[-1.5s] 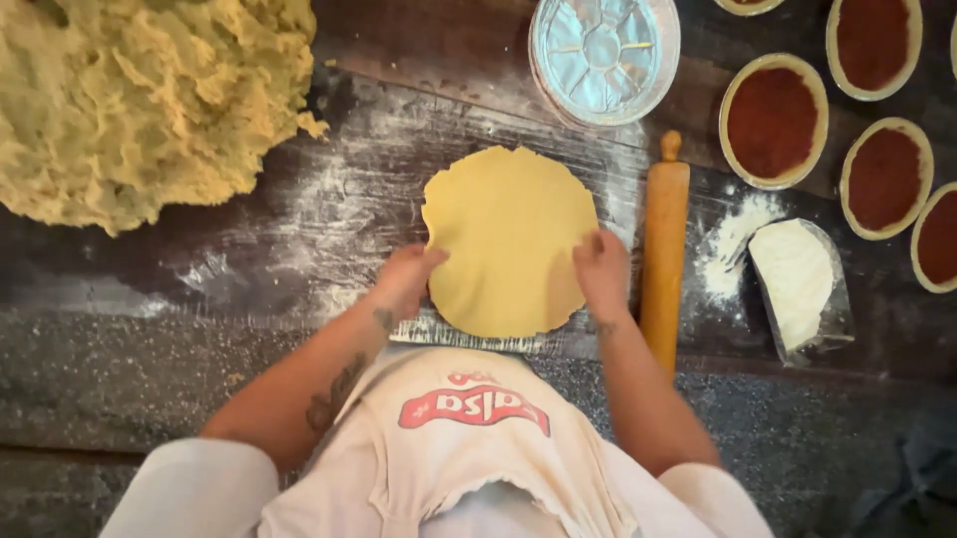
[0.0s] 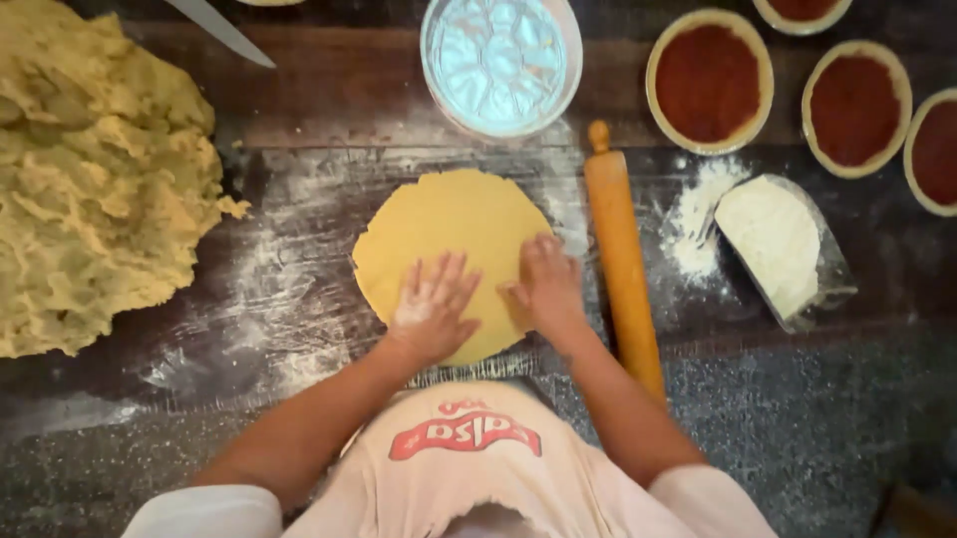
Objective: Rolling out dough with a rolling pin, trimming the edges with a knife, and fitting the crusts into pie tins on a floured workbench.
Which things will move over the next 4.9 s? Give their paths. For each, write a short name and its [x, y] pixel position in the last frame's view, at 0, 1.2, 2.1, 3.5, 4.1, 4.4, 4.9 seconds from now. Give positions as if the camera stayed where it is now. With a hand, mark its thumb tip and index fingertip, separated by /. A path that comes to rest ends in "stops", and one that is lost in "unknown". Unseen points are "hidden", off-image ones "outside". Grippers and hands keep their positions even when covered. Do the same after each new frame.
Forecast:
round sheet of dough: [453, 265] [455, 252] [455, 252] [455, 256] [463, 256] [459, 258] [420, 255]
wooden rolling pin: [624, 272] [453, 257] [464, 185] [600, 261] [664, 263] stops
left hand: [471, 315]/[469, 266] [292, 228]/[293, 234] [297, 141]/[293, 167] [493, 276]/[474, 215] [437, 187]/[417, 155] [437, 191]/[432, 186] [347, 269]/[339, 277]
right hand: [510, 278]/[534, 235] [624, 263]/[620, 282] [625, 195]/[626, 203] [594, 310]/[626, 279] [552, 296]/[571, 277] [548, 293]/[560, 294] [511, 268]/[508, 265]

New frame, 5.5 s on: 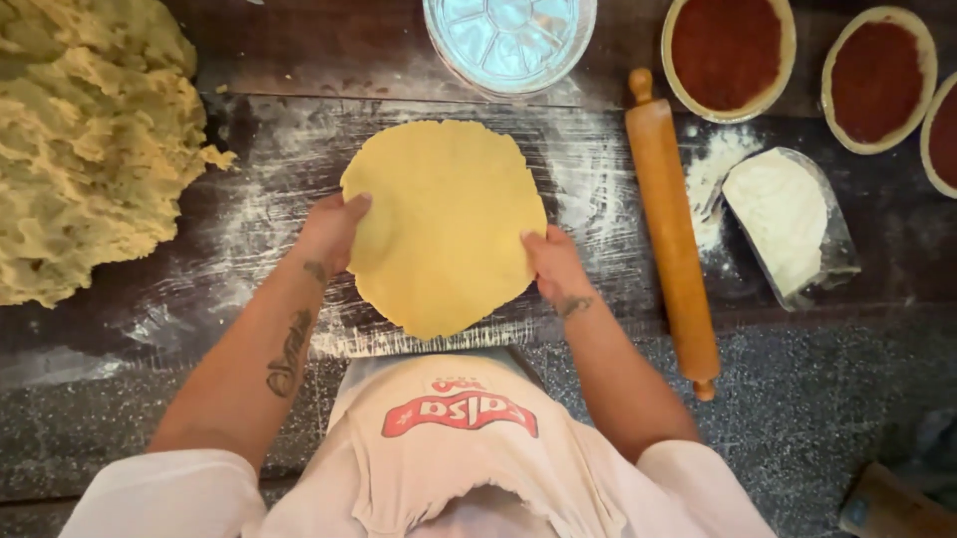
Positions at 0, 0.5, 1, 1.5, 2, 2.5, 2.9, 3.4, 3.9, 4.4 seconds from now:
wooden rolling pin: [671, 235] [661, 219] [430, 259] [446, 153] [439, 292] [601, 244] [672, 238] [678, 258] stops
left hand: [368, 196]/[368, 200] [392, 327]/[392, 327] [265, 217]/[260, 223] [266, 115]/[262, 134] [272, 258]/[272, 264] [500, 251]/[498, 203] [552, 282]/[550, 220] [427, 194]/[399, 151] [373, 191]/[370, 188] [378, 223]/[377, 222]
right hand: [528, 234]/[526, 231] [637, 278]/[679, 248] [478, 291]/[487, 249] [625, 173]/[618, 191] [590, 283]/[595, 279] [609, 317]/[636, 275] [654, 299]/[683, 276] [536, 251]/[547, 230] [529, 237]/[528, 235] [553, 242]/[552, 232]

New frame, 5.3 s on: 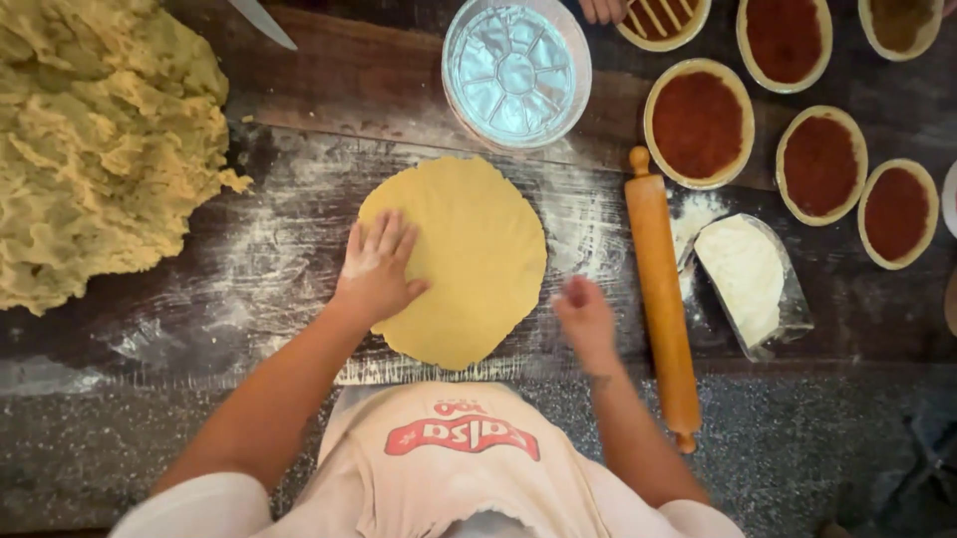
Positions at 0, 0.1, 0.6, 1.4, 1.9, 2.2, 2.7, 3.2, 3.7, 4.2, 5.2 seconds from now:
round sheet of dough: [453, 262] [453, 259] [441, 260] [366, 246] [367, 243] [371, 243] [472, 270] [468, 275] [478, 266] [463, 266] [421, 285]
foil pie tin: [516, 70] [516, 70] [516, 70] [521, 66] [625, 107] [498, 279] hidden hidden hidden hidden hidden
left hand: [431, 278]/[414, 222] [430, 282]/[412, 227] [414, 222]/[439, 198] [425, 199]/[443, 171] [515, 230]/[511, 183] [538, 271]/[526, 211] [457, 263]/[439, 219] [432, 188]/[437, 183] [444, 193]/[432, 181] [424, 194]/[430, 197] [359, 174]/[391, 188]
right hand: [563, 298]/[578, 279] [532, 296]/[545, 275] [467, 285]/[474, 258] [576, 111]/[579, 106] [633, 164]/[661, 145] [556, 302]/[563, 273] [574, 254]/[537, 248] [416, 277]/[447, 227] [425, 272]/[435, 233] [413, 285]/[417, 233] [368, 295]/[376, 249]

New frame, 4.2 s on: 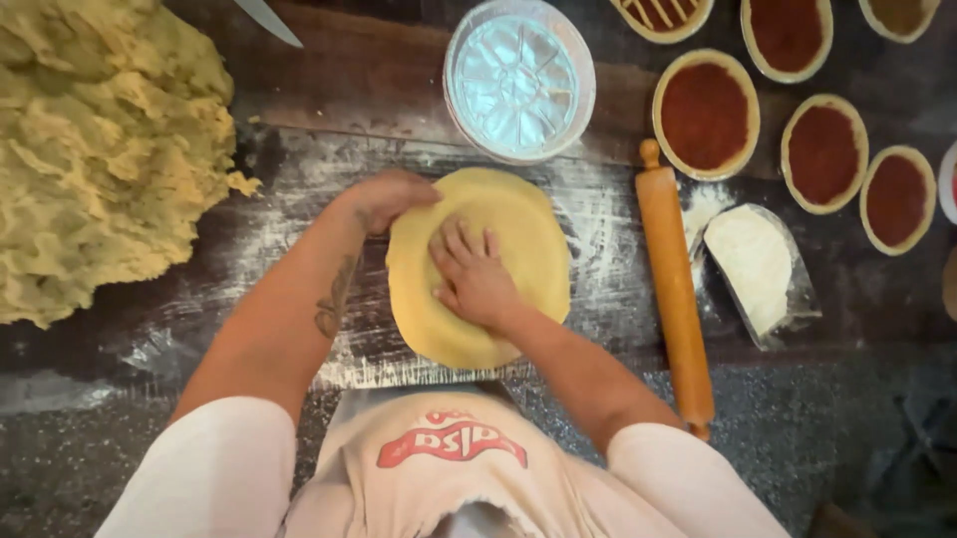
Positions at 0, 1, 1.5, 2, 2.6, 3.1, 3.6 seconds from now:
round sheet of dough: [478, 269] [431, 288] [427, 278] [425, 278] [427, 270] [421, 256] [410, 241]
left hand: [444, 197]/[447, 200] [375, 180]/[406, 193] [370, 184]/[396, 198] [340, 175]/[391, 188] [335, 208]/[360, 195] [346, 234]/[355, 210] [330, 275]/[352, 265]
right hand: [434, 290]/[435, 237] [389, 302]/[395, 255] [377, 306]/[383, 253] [406, 280]/[420, 227] [410, 283]/[424, 225] [399, 271]/[427, 208] outside

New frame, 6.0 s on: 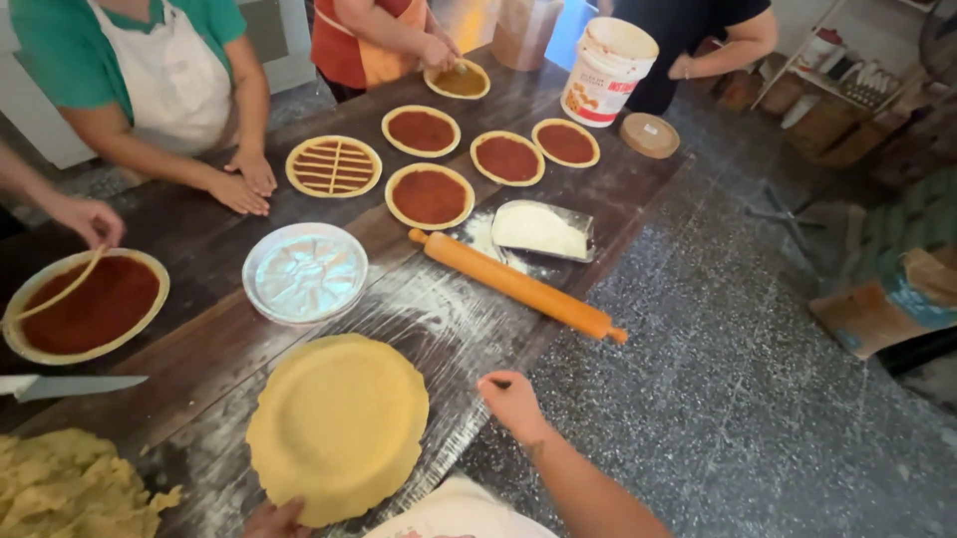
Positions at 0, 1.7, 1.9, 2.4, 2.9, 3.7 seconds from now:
small black-handled knife: [498, 384] [500, 376] [499, 382] [407, 446] [382, 469] [367, 477]
right hand: [479, 380]/[484, 401] [477, 383]/[478, 394] [473, 387]/[479, 405] [391, 455]/[390, 449] [370, 480]/[365, 470] [351, 483]/[351, 477]

